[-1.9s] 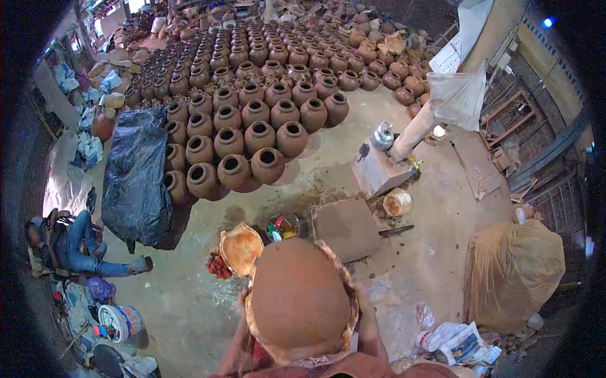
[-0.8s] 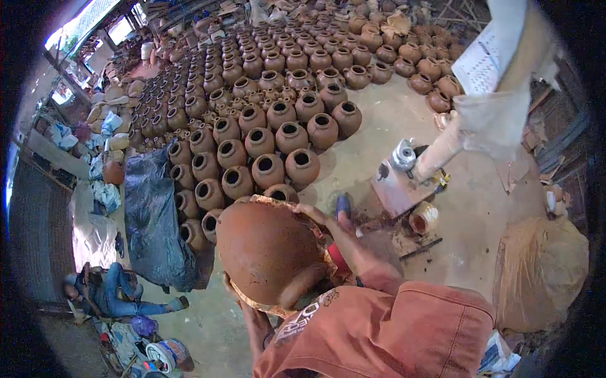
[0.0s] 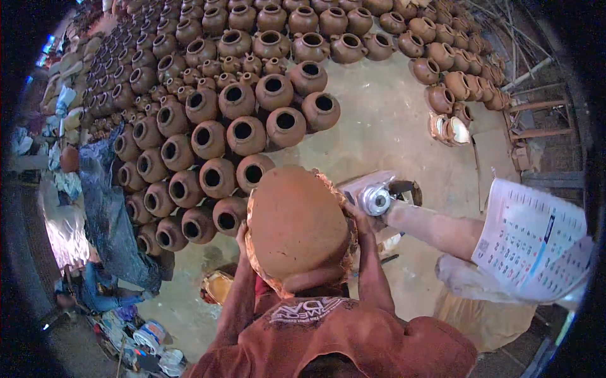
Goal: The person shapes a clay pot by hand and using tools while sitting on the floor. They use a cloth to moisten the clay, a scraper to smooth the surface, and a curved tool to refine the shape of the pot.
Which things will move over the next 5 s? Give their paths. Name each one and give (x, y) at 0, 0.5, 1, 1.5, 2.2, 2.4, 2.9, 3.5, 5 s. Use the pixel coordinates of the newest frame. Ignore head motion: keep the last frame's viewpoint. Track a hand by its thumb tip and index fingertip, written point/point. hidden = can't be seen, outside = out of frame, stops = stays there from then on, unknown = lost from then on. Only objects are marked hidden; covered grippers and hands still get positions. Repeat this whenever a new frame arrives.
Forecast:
clay pot in a plaster mold half: (299, 230) (296, 207) (301, 199) (287, 178) (283, 174) (284, 175) (287, 175) (292, 176) (224, 281)
left hand: (245, 222)/(255, 216) (259, 214)/(266, 212) (271, 219)/(274, 217) (261, 200)/(264, 198) (258, 198)/(261, 196) (259, 197)/(262, 195) (263, 196)/(267, 194) (272, 198)/(278, 196) (300, 327)/(304, 323)
right hand: (347, 205)/(337, 203) (336, 203)/(335, 201) (327, 186)/(327, 190) (304, 162)/(304, 167) (299, 155)/(298, 162) (301, 156)/(300, 163) (301, 156)/(303, 163) (307, 156)/(308, 163) (325, 213)/(328, 207)

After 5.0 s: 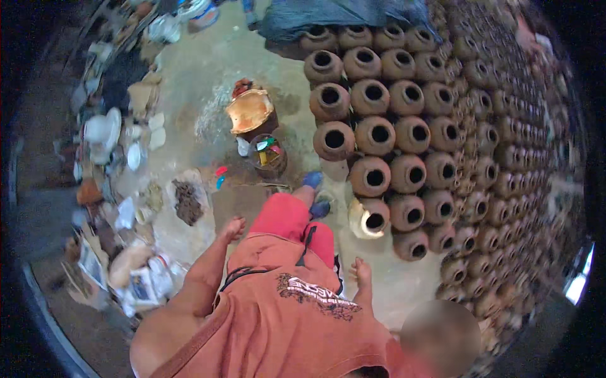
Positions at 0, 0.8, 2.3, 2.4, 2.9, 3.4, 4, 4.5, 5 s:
empty orange-stained plaster mold half: (250, 112) (250, 112) (250, 112) (250, 112) (250, 112) (250, 112) (255, 113) (230, 115) (229, 113)
left hand: (246, 217)/(246, 218) (232, 209)/(235, 210) (138, 93)/(143, 96) (137, 72)/(141, 75) (173, 54)/(180, 55) (213, 99)/(219, 96) (245, 106)/(253, 101) (220, 115)/(230, 105) (222, 113)/(233, 107)
right hand: (358, 257)/(358, 256) (349, 147)/(355, 147) (250, 98)/(260, 104) (237, 107)/(248, 113) (188, 144)/(194, 150) (221, 137)/(222, 144) (247, 131)/(256, 139) (224, 134)/(231, 139) (250, 84)/(257, 82)

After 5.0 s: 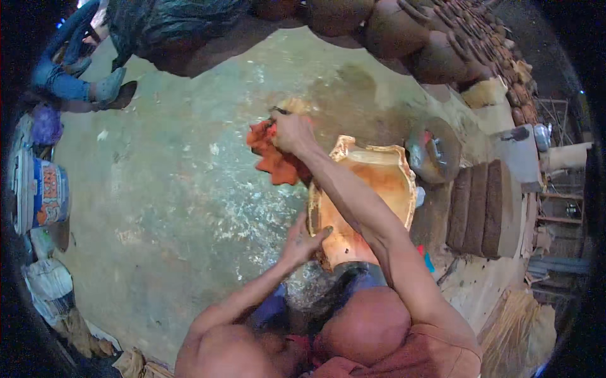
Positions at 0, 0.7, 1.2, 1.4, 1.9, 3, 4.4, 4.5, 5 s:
empty orange-stained plaster mold half: (364, 201) (367, 211) (367, 210) (368, 212) (372, 209) (382, 207) (361, 200) (367, 205) (347, 200)
orange cloth bundle: (278, 151) (349, 254) (340, 216) (332, 201) (362, 191) (367, 239) (356, 154) (328, 142) (208, 163)
left hand: (331, 230)/(311, 205) (313, 192)/(317, 186) (296, 189)/(312, 186) (299, 189)/(320, 186) (327, 191)/(316, 181) (357, 214)/(327, 190) (333, 226)/(308, 197) (336, 225)/(313, 196) (310, 220)/(301, 199)
right hand: (274, 138)/(277, 120) (365, 246)/(371, 227) (344, 215)/(349, 195) (345, 199)/(353, 182) (375, 189)/(381, 175) (385, 239)/(394, 226) (378, 160)/(394, 143) (346, 150)/(362, 122) (219, 175)/(219, 132)

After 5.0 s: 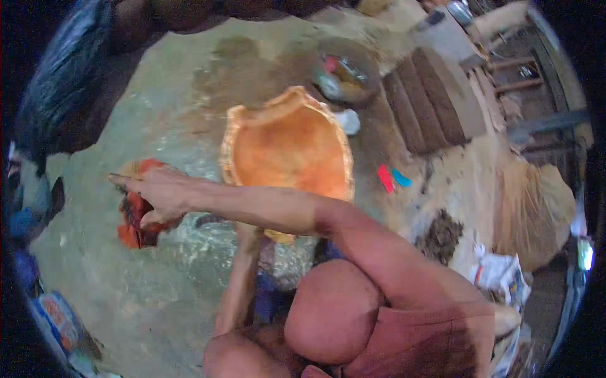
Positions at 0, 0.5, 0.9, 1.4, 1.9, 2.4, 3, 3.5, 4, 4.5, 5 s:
empty orange-stained plaster mold half: (288, 161) (240, 195) (229, 201) (250, 186) stops
orange cloth bundle: (144, 205) (154, 175) stops
red plastic scraper: (385, 178) (390, 178) (391, 179) (399, 108) (351, 71) (453, 59) (426, 56) (453, 112) (437, 54) (471, 125) (476, 141)
left hand: (259, 200)/(242, 185) (207, 232)/(180, 212) (192, 213)/(163, 207) (463, 166)/(447, 158) (476, 164)/(460, 160) (445, 153)/(435, 151) (452, 149)/(435, 159) (449, 145)/(451, 150) (458, 145)/(463, 146) (454, 155)/(458, 157) (464, 154)/(467, 149)
right hand: (148, 214)/(127, 179) (388, 189)/(393, 177) (394, 184)/(396, 178) (405, 115)/(406, 117) (356, 84)/(354, 85) (453, 64)/(453, 66) (432, 64)/(428, 63) (461, 117)/(453, 110) (444, 63)/(437, 57) (475, 127)/(468, 122) (481, 147)/(474, 136)

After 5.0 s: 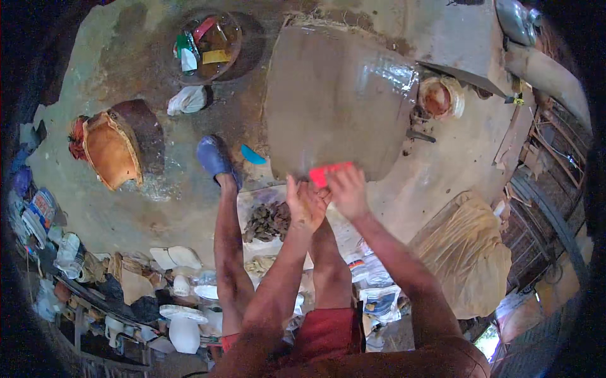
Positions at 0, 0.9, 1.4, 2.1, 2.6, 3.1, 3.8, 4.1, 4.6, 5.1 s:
red plastic scraper: (327, 174) (375, 90) (363, 185) (372, 184) (293, 162) (390, 170) (272, 142) (266, 200) hidden hidden
long dark curved bow cutter: (421, 136) (421, 136) (421, 136) (421, 136) (421, 136) (421, 136) (421, 136) (421, 136) (421, 136) (414, 146)
left hand: (286, 179)/(317, 172) (306, 192)/(323, 186) (294, 197)/(302, 190) (267, 177)/(257, 162) (248, 174)/(264, 166) (263, 172)/(279, 165) (250, 176)/(274, 166) (227, 200)/(246, 185) (247, 219)/(233, 208) (316, 245)/(312, 234)
right hand: (338, 184)/(332, 167) (397, 106)/(398, 104) (375, 187)/(371, 178) (378, 195)/(374, 185) (292, 184)/(298, 176) (396, 165)/(398, 167) (292, 152)/(285, 143) (277, 211)/(276, 200) (387, 175)/(391, 175) (392, 141)/(402, 145)

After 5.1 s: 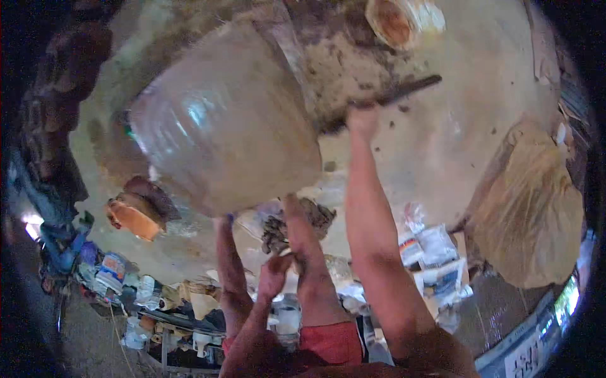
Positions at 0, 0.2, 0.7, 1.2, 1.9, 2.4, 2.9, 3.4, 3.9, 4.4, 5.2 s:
long dark curved bow cutter: (383, 100) (433, 137) (435, 214) (419, 191) (210, 76) (118, 102) (116, 108) (122, 108) (147, 89) (153, 84) (159, 90)
left hand: (294, 258)/(293, 246) (321, 242)/(320, 223) (436, 140)/(429, 129) (406, 191)/(406, 188) (187, 173)/(145, 109) (133, 150)/(123, 133) (127, 162)/(123, 146) (130, 162)/(127, 144) (142, 144)/(142, 125) (146, 142)/(146, 123) (143, 136)/(143, 120)
right hand: (365, 103)/(385, 100) (416, 167)/(427, 170) (385, 310)/(389, 305) (391, 304)/(390, 301) (385, 186)/(411, 153) (303, 33)/(290, 10) (277, 35)/(255, 23) (276, 46)/(259, 33) (333, 28)/(315, 14) (340, 38)/(315, 22) (345, 51)/(332, 34)

